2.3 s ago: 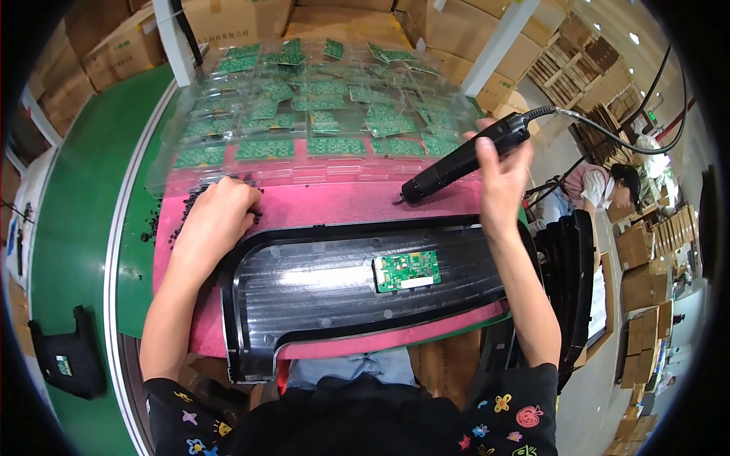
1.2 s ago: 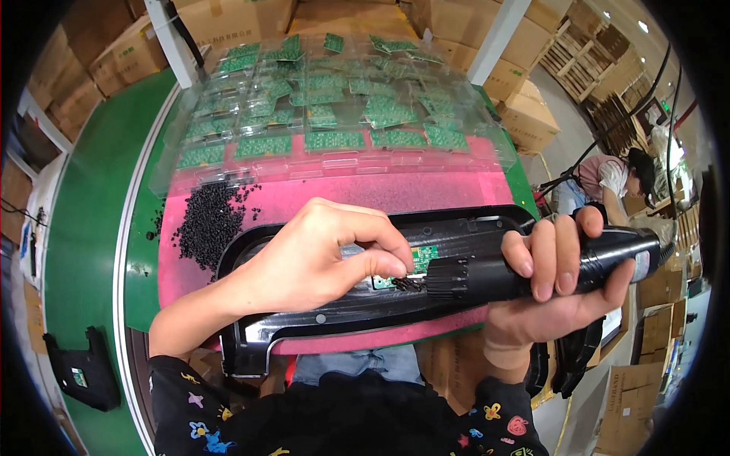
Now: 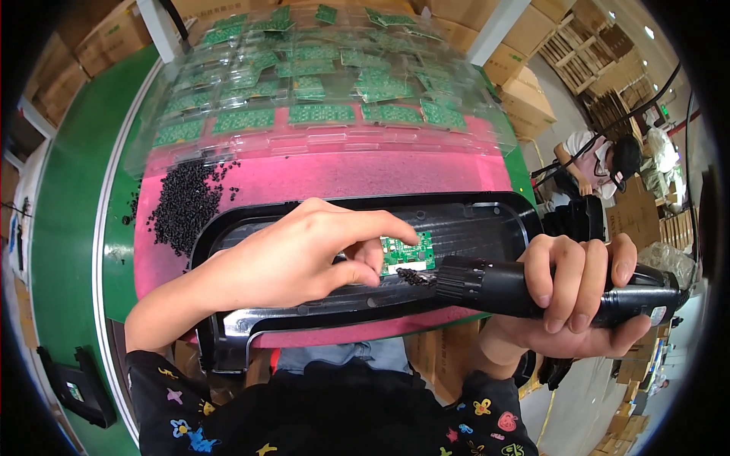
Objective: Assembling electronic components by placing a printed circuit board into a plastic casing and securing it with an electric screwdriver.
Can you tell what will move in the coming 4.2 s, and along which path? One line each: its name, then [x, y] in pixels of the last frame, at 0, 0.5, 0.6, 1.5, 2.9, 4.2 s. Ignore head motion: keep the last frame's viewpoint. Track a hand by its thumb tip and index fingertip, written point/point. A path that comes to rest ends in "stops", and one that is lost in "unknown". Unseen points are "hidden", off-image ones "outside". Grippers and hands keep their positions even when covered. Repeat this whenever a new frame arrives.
black electric screwdriver: [553, 292] [539, 217] [537, 217] [532, 195] [567, 272] [468, 205]
bunch of small black screws: [411, 277] hidden hidden hidden [396, 251] hidden
left hand: [376, 283]/[401, 251] [364, 261]/[345, 248] [365, 266]/[352, 249] [344, 282]/[364, 259] [378, 254]/[375, 243] [343, 232]/[336, 229]
right hand: [650, 330]/[628, 271] [582, 218]/[537, 184] [574, 217]/[536, 183] [547, 190]/[504, 167] [646, 338]/[605, 252] [501, 209]/[445, 175]

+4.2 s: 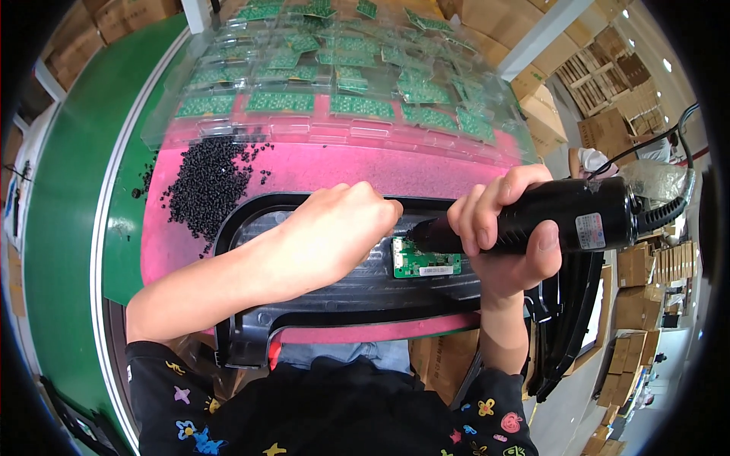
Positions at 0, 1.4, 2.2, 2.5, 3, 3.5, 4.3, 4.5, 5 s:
black electric screwdriver: [527, 221] [578, 299] [573, 311] [534, 282] [521, 260] [546, 292] [567, 257] [561, 250] [549, 211]
left hand: [380, 230]/[372, 226] [422, 264]/[421, 251] [407, 268]/[407, 250] [394, 245]/[387, 232] [395, 244]/[388, 230] [400, 273]/[396, 254] [379, 282]/[410, 224] [376, 282]/[408, 229] [381, 275]/[408, 228]
right hand: [560, 229]/[503, 190] [654, 348]/[638, 291] [636, 373]/[624, 304] [582, 321]/[530, 251] [518, 307]/[475, 242] [605, 351]/[566, 268] [605, 275]/[558, 231] [595, 269]/[545, 228] [578, 175]/[557, 178]

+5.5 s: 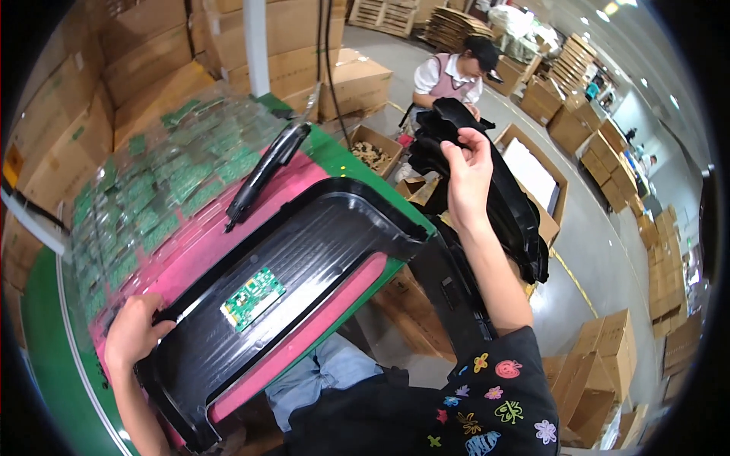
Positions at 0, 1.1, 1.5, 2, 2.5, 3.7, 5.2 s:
black plastic casing: [268, 294] [83, 435] hidden hidden hidden hidden hidden
black plastic casing: [496, 182] [465, 119] [294, 291] [259, 316] [262, 318] [257, 331] [257, 331]
right hand: [445, 143]/[456, 132] [518, 177]/[523, 169] [382, 277]/[373, 273] [199, 239]/[186, 220] [127, 198]/[124, 182] [85, 133]/[85, 126] [304, 338]/[275, 296]

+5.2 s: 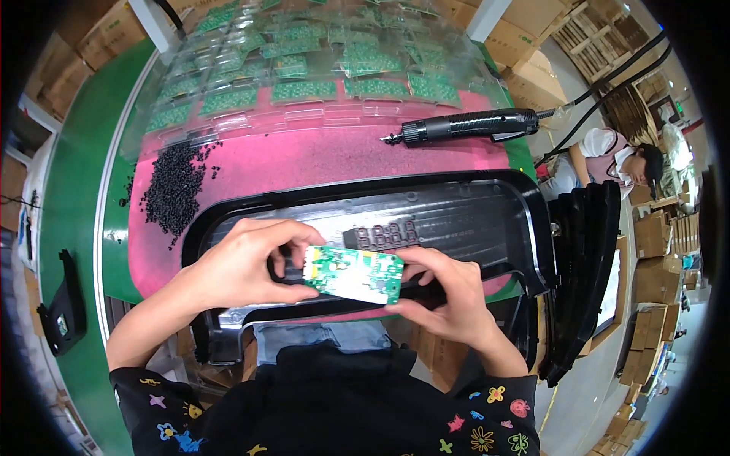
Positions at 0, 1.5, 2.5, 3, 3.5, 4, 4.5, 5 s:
black electric screwdriver: [468, 127] [468, 127] [445, 80] [444, 157] [454, 180] [467, 207] [445, 152] [410, 126]
green circuit board: [354, 274] [353, 237] [354, 223] stops
left hand: [307, 294]/[320, 244] [319, 270]/[318, 218] [325, 237]/[314, 193] [343, 259]/[340, 235] [324, 241]/[318, 233] [334, 245]/[336, 230] [323, 266]/[321, 246] [320, 262]/[319, 244]
right hand: [390, 305]/[401, 249] [405, 258]/[393, 208] [471, 57]/[457, 57] [580, 128]/[510, 99] [603, 177]/[536, 133] [629, 249]/[573, 177] [583, 191]/[490, 133] [500, 128]/[441, 115]

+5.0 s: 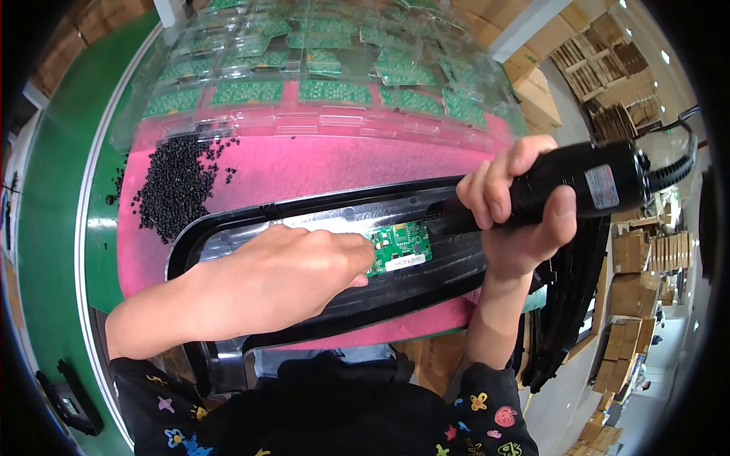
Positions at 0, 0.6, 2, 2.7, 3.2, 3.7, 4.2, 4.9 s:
black electric screwdriver: [538, 194] [539, 236] [493, 223] [518, 227] [554, 282] [551, 294] [499, 274] [493, 289]
bunch of small black screws: hidden [411, 253] hidden hidden [417, 261] [402, 271] hidden hidden
left hand: [357, 287]/[353, 266] [362, 277]/[351, 264] [338, 223]/[330, 210] [370, 253]/[360, 238] [386, 273]/[384, 251] [372, 280]/[368, 261] [352, 233]/[346, 223] [351, 240]/[338, 231]
right hand: [580, 195]/[513, 158] [627, 241]/[582, 196] [565, 230]/[482, 176] [628, 237]/[563, 185] [651, 320]/[631, 262] [644, 345]/[622, 275] [561, 351]/[484, 240] [512, 399]/[450, 265]

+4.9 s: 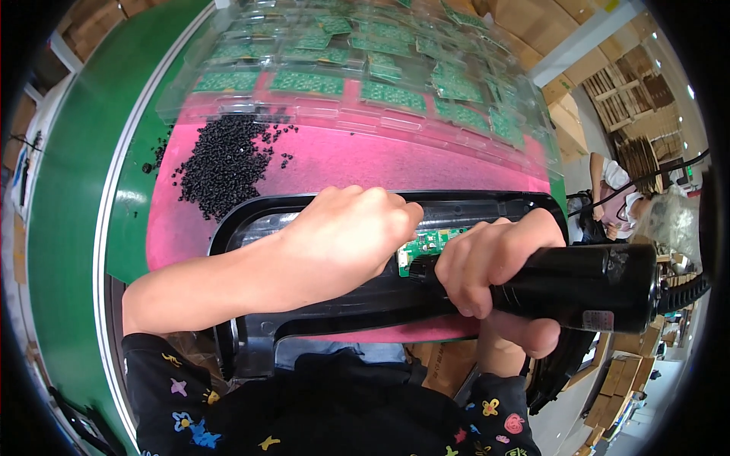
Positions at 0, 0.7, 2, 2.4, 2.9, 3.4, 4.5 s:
black electric screwdriver: [547, 283] [560, 281] [573, 249] [541, 190] [527, 177] stops
black plastic casing: [379, 283] [379, 283] [379, 283] [379, 283] [386, 278] [54, 137] [70, 252]
green circuit board: [431, 247] [431, 247] [431, 247] [431, 247] [432, 271] [45, 172] hidden
black plastic casing: hidden hidden hidden hidden hidden [641, 316] [527, 324]
left hand: [400, 238]/[389, 229] [411, 267]/[405, 252] [391, 272]/[410, 241] [332, 197]/[335, 164] [284, 242]/[269, 231] [77, 310]/[58, 281] [61, 282]/[56, 274]
right hand: [559, 377]/[509, 264] [638, 335]/[612, 260] [609, 263]/[557, 217] [580, 180]/[569, 175] [590, 256]/[598, 213] [616, 326]/[629, 324] [545, 310]/[564, 305]

